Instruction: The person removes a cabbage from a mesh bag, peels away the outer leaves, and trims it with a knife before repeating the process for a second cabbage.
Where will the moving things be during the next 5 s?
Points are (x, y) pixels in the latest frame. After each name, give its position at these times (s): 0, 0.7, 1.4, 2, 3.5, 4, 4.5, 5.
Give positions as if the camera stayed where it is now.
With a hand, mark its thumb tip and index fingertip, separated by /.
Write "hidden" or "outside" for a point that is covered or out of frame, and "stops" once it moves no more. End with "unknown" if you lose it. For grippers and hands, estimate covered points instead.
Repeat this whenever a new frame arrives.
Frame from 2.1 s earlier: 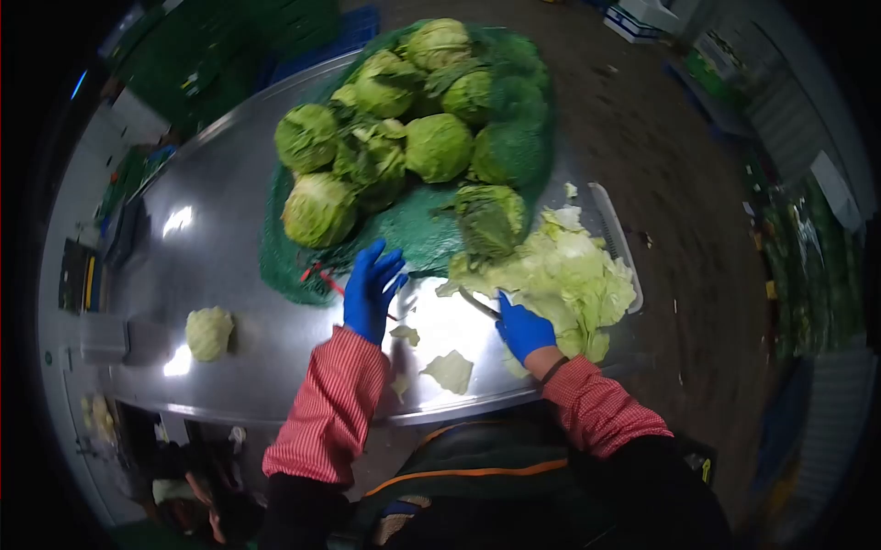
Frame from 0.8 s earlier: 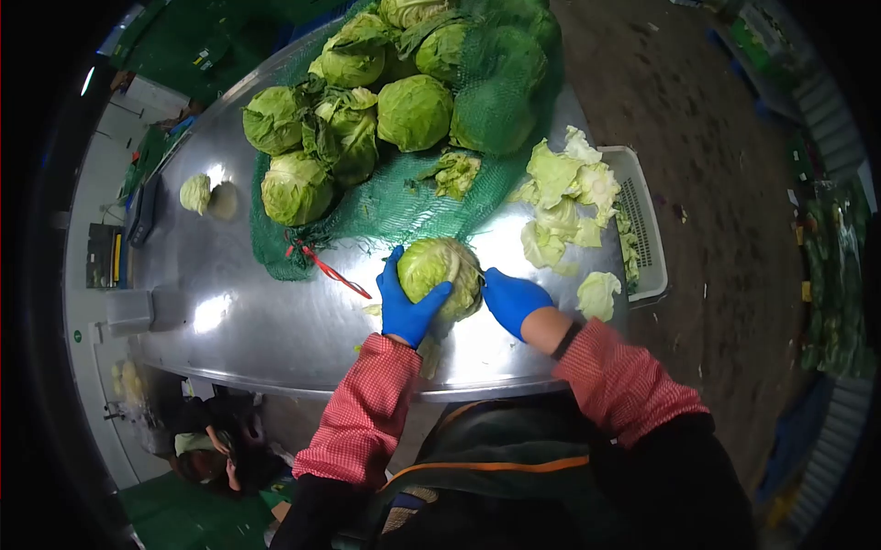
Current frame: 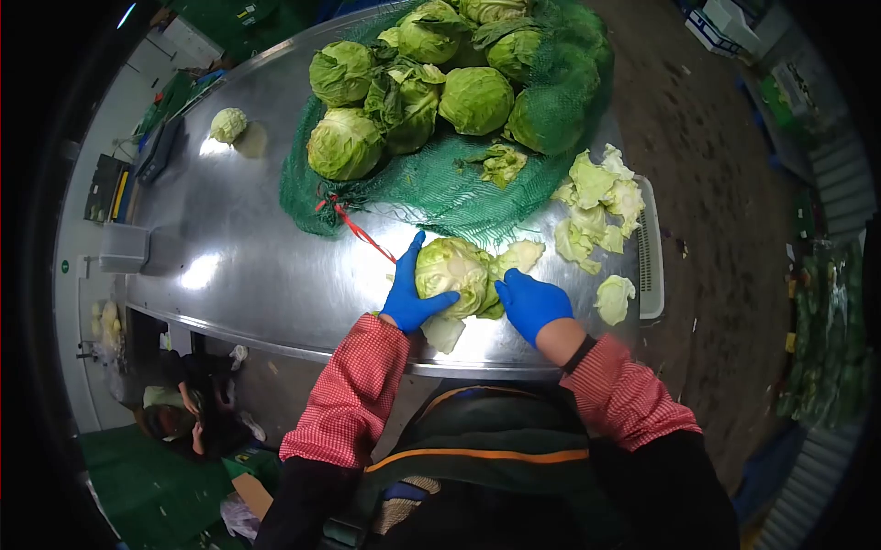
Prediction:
small knife: (496, 275) (507, 263) (516, 253) (493, 257) (508, 271) (518, 243) (507, 263) (501, 259)
green cabbage: (453, 276) (436, 290) (435, 282) (456, 271) (486, 276) (488, 285) (464, 287) (473, 281)
left hand: (455, 299)/(419, 238) (447, 322)/(395, 275) (420, 283)/(393, 261) (466, 300)/(439, 235) (496, 294)/(463, 235) (495, 320)/(473, 252) (459, 323)/(435, 263) (478, 308)/(437, 264)
right hand: (501, 284)/(512, 287) (486, 243)/(506, 225) (507, 261)/(520, 251) (494, 276)/(497, 255) (528, 296)/(533, 295) (517, 256)/(531, 238) (503, 299)/(507, 271) (488, 280)/(506, 257)

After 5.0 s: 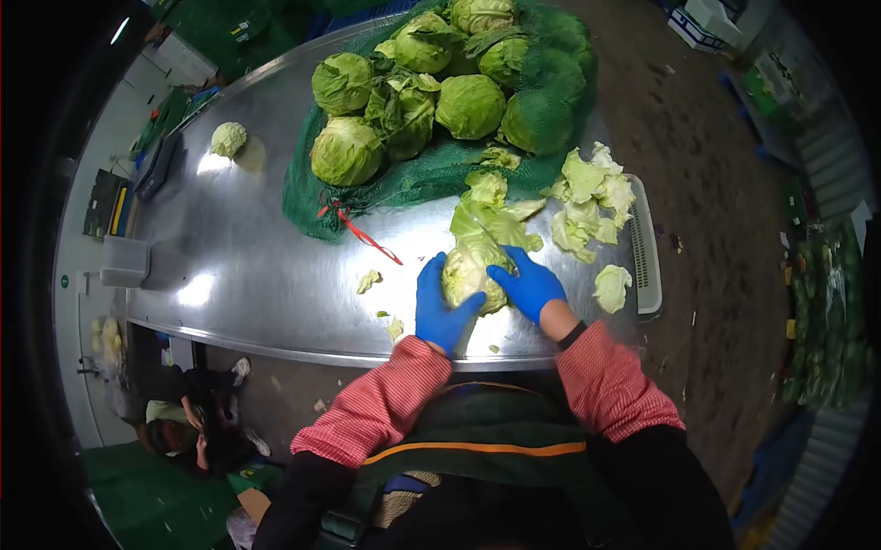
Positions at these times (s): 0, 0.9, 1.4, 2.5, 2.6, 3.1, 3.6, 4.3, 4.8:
small knife: (501, 252) (494, 232) hidden (489, 225) (490, 228) (487, 232) (498, 196) (487, 252) (451, 230)
green cabbage: (475, 276) (480, 262) (480, 267) (465, 256) (464, 255) (474, 241) (467, 257) (446, 263) (440, 273)
left hand: (481, 299)/(440, 259) (495, 268)/(439, 203) (491, 291)/(446, 219) (452, 274)/(430, 236) (464, 282)/(431, 248) (486, 257)/(442, 218) (474, 288)/(436, 241) (454, 269)/(413, 232) (448, 300)/(411, 246)
right hand: (490, 271)/(506, 251) (502, 241)/(515, 237) (489, 238)/(508, 211) (488, 241)/(499, 231) (487, 251)/(500, 246) (509, 251)/(517, 250) (489, 218)/(510, 204) (481, 281)/(493, 262) (443, 254)/(460, 244)

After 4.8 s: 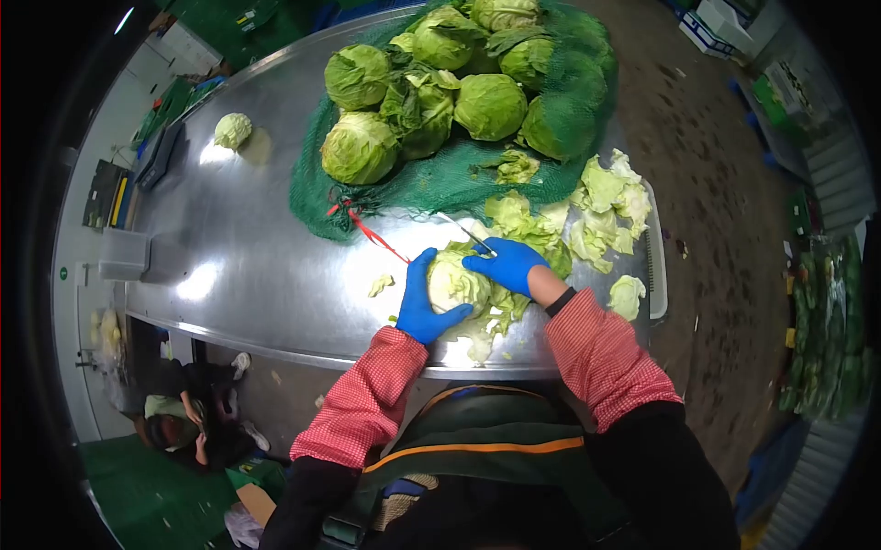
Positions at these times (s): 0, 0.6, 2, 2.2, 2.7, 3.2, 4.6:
small knife: (471, 236) (464, 243) (495, 234) (489, 253) (497, 258) (529, 227) (432, 269)
green cabbage: (458, 280) (461, 288) (475, 301) (467, 292) (469, 289) (428, 262) (375, 272)
pile of loose cabbage leaves: (607, 206) (607, 206) (607, 206) (607, 206) (607, 206) (607, 206) (551, 243)
left hand: (466, 309)/(429, 252) (472, 314)/(432, 256) (485, 339)/(449, 273) (479, 332)/(438, 269) (483, 329)/(444, 268) (381, 280)/(435, 260) (315, 286)/(358, 260)
right hand: (464, 263)/(478, 250) (472, 274)/(487, 269) (495, 257)/(506, 246) (486, 275)/(502, 258) (497, 278)/(506, 263) (525, 265)/(533, 229) (426, 288)/(434, 250)

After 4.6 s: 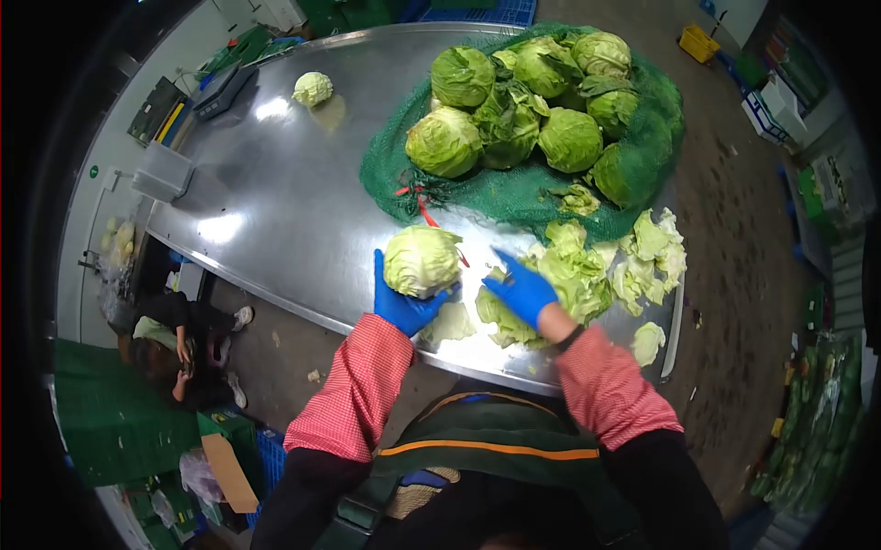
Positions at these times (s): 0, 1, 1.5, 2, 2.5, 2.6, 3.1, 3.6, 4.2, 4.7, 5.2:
small knife: (493, 269) (465, 133) (528, 192) (573, 261) (549, 269) (548, 274) (524, 272) (541, 208) (584, 300) (582, 296) (557, 242)
green cabbage: (421, 263) (297, 126) stops
large green cabbage: (443, 143) (442, 141) (482, 189) (519, 261) (524, 256) (525, 257) (483, 267) (510, 289) (524, 284) (534, 292) (545, 295)
pile of loose cabbage leaves: (599, 275) (636, 279) stops
left hand: (377, 254)/(424, 242) (415, 132)/(426, 141) (451, 167)/(435, 146) (519, 290)/(496, 215) (526, 282)/(498, 213) (527, 287)/(501, 214) (472, 259)/(448, 229) (500, 297)/(488, 241) (520, 271)/(505, 241) (534, 285)/(508, 245) (544, 299)/(510, 245)
right hand: (485, 284)/(497, 253) (456, 149)/(484, 129) (519, 202)/(513, 214) (560, 278)/(550, 279) (553, 286)/(552, 285) (553, 289)/(552, 288) (520, 288)/(530, 263) (551, 260)/(559, 251) (594, 330)/(603, 332) (588, 324)/(590, 333) (573, 270)/(578, 261)

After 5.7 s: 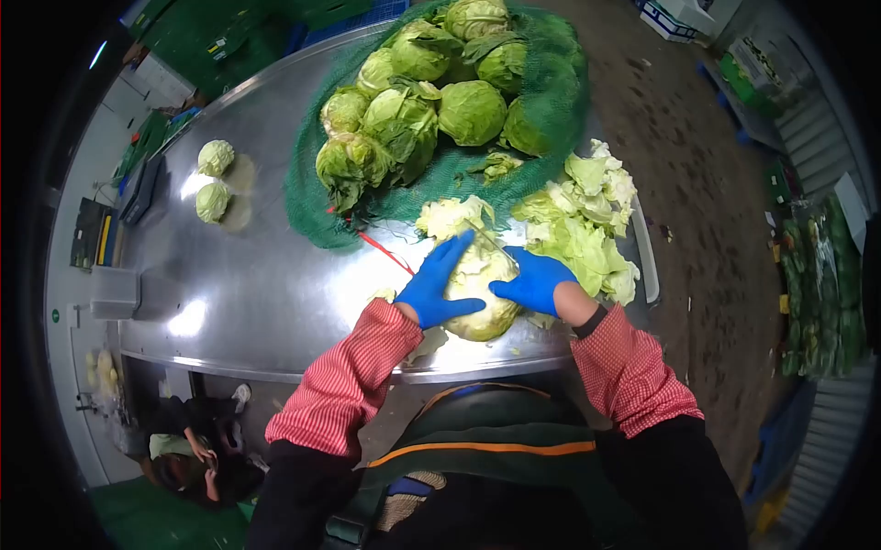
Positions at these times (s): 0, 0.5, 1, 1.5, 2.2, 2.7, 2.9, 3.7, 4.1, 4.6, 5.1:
small knife: (496, 247) (533, 230) (497, 222) (518, 265) (547, 237) (540, 262) (531, 273) (543, 233) (551, 234) (562, 236) (530, 252)
large green cabbage: (478, 290) (495, 288) (499, 296) (499, 280) (484, 291) (504, 280) (509, 273) (506, 297) (486, 279) (473, 277) (498, 287)
left hand: (481, 303)/(465, 229) (488, 296)/(464, 246) (493, 325)/(496, 248) (509, 282)/(468, 238) (488, 302)/(444, 260) (511, 295)/(479, 232) (519, 287)/(480, 232) (507, 324)/(475, 263) (501, 301)/(446, 247) (481, 277)/(441, 242) (495, 312)/(490, 242)
right hand: (492, 288)/(508, 249) (529, 268)/(541, 252) (512, 233)/(516, 218) (542, 284)/(547, 282) (543, 260)/(553, 257) (547, 286)/(549, 276) (559, 307)/(561, 305) (541, 248)/(554, 235) (507, 264)/(535, 228) (558, 280)/(570, 252) (534, 278)/(542, 263)

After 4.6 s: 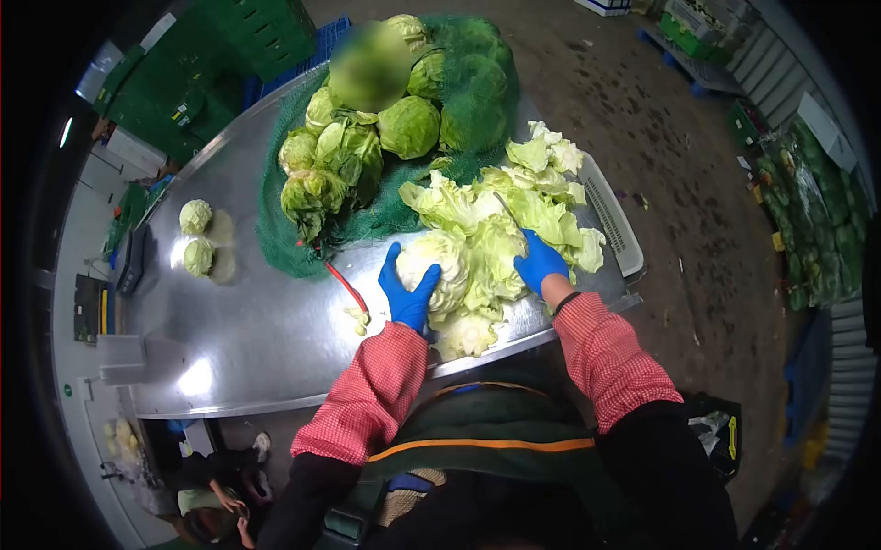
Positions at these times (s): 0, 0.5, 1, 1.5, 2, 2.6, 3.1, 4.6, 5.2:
small knife: (512, 217) (479, 237) (461, 174) (491, 261) (459, 206) (461, 220) (452, 207) hidden (458, 237)
large green cabbage: (431, 272) (455, 276) (451, 280) (435, 276) (423, 279) (423, 248) (429, 237) (424, 267) (444, 248)
left hand: (437, 270)/(395, 247) (456, 299)/(437, 235) (455, 302)/(425, 247) (439, 278)/(408, 240) (430, 289)/(395, 247) (442, 258)/(378, 223) (434, 240)/(389, 207) (430, 293)/(402, 231) (465, 256)/(417, 209)
right hand: (518, 259)/(525, 231) (485, 259)/(496, 246) (450, 196)/(472, 175) (488, 275)/(496, 258) (450, 231)/(462, 233) (478, 243)/(481, 237) (465, 213)/(470, 214) (425, 241)/(439, 212) (480, 259)/(489, 260)

